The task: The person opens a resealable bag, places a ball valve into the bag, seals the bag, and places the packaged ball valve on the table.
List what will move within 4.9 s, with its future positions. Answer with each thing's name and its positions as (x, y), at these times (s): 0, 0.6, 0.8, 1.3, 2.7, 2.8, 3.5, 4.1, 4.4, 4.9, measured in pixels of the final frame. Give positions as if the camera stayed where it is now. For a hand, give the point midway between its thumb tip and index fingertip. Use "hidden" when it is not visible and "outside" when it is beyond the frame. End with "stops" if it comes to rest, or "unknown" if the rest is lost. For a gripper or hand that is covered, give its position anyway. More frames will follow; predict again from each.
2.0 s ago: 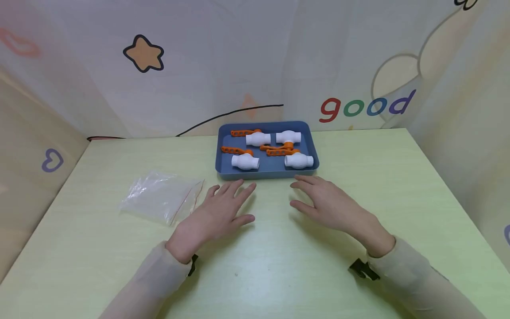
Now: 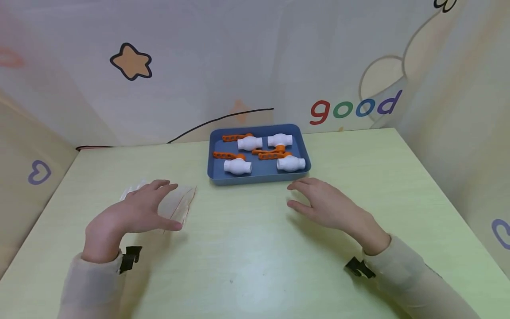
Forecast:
clear resealable plastic bag: (164, 205) (164, 205) (164, 205) (164, 205) (160, 206) (160, 205) (161, 202) (161, 202) (162, 199) (175, 195)
left hand: (188, 201) (171, 209) (173, 210) (175, 210) (183, 202) (183, 201) (184, 196) (186, 199) (189, 197) (200, 195)

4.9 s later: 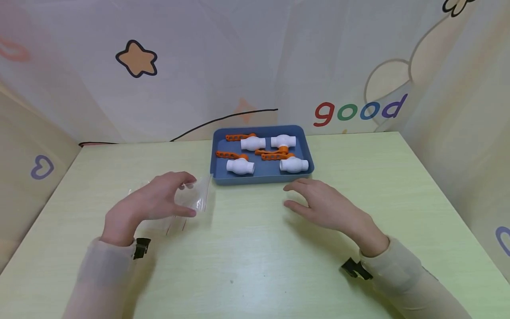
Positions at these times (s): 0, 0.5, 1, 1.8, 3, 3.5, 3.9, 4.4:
clear resealable plastic bag: (183, 195) (206, 200) (229, 200) (246, 202) (252, 199) (251, 198) (248, 195) (246, 196)
left hand: (202, 194) (224, 197) (245, 198) (259, 200) (260, 196) (262, 196) (251, 195) (246, 198)
right hand: (285, 196) (277, 198) (270, 199) (272, 199) (273, 193) stops

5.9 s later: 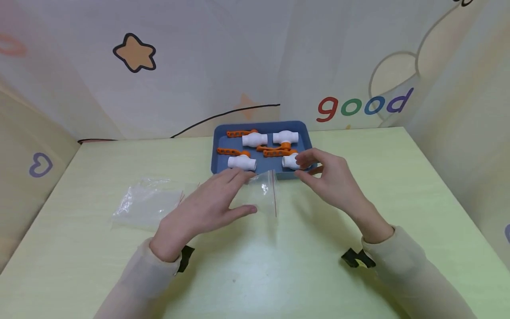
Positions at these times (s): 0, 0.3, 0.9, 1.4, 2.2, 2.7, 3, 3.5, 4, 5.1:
clear resealable plastic bag: (249, 192) (247, 193) (247, 195) (246, 196) (245, 197) (245, 197) (245, 197) (245, 195) (241, 189) (235, 181)
white ball valve with orange handle: (294, 160) (294, 160) (294, 160) (288, 163) (286, 163) (283, 163) (281, 161) (281, 156) (287, 155) (292, 168)
left hand: (258, 191) (257, 191) (256, 193) (255, 194) (254, 193) (254, 194) (254, 194) (253, 192) (250, 185) (242, 179)
right hand: (296, 167) (294, 163) (293, 158) (288, 160) (294, 162) (291, 164) (290, 161) (289, 153) (297, 152) (304, 165)

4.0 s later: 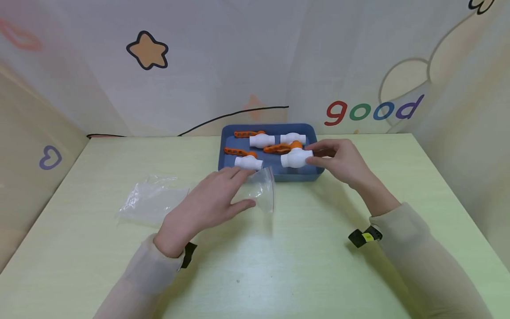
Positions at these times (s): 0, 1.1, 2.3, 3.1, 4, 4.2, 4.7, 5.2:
clear resealable plastic bag: (249, 190) (243, 181) (248, 186) (250, 190) (253, 191) (253, 192) stops
white ball valve with orange handle: (296, 157) (302, 171) (295, 180) (289, 185) (280, 189) (279, 189) (278, 190) (274, 191)
left hand: (258, 186) (250, 180) (255, 184) (259, 189) (266, 189) (266, 190) (268, 189) (271, 188)
right hand: (305, 155) (313, 168) (307, 174) (301, 179) (294, 184) (293, 185) (292, 187) (289, 189)

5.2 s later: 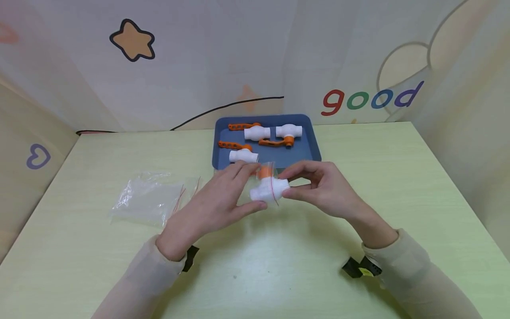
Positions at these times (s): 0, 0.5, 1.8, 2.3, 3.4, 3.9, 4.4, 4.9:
clear resealable plastic bag: (251, 190) (253, 190) (254, 187) (254, 184) (253, 195) (254, 192) (265, 189) (271, 191)
white ball valve with orange handle: (269, 187) (265, 188) (259, 187) (257, 182) (265, 191) (265, 187) (271, 185) (276, 190)
left hand: (266, 184) (267, 184) (262, 184) (260, 180) (260, 176) (261, 172) (264, 171) (269, 175)
right hand: (284, 184) (282, 184) (282, 181) (279, 186) (283, 184) (283, 180) (286, 174) (289, 170)

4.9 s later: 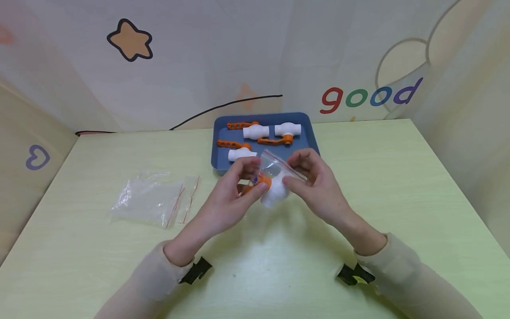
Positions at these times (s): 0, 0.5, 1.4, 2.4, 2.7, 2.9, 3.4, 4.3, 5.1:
clear resealable plastic bag: (269, 190) (271, 194) (272, 195) (270, 193) (270, 193) (271, 193) (274, 196) (272, 199) (269, 201)
white ball valve with orange handle: (274, 189) (276, 194) (277, 195) (276, 191) (277, 190) (278, 190) (281, 194) (279, 197) (275, 199)
right hand: (287, 168) (288, 169) (285, 171) (291, 173) (294, 173) (294, 174) (294, 177) (285, 183) (285, 185)

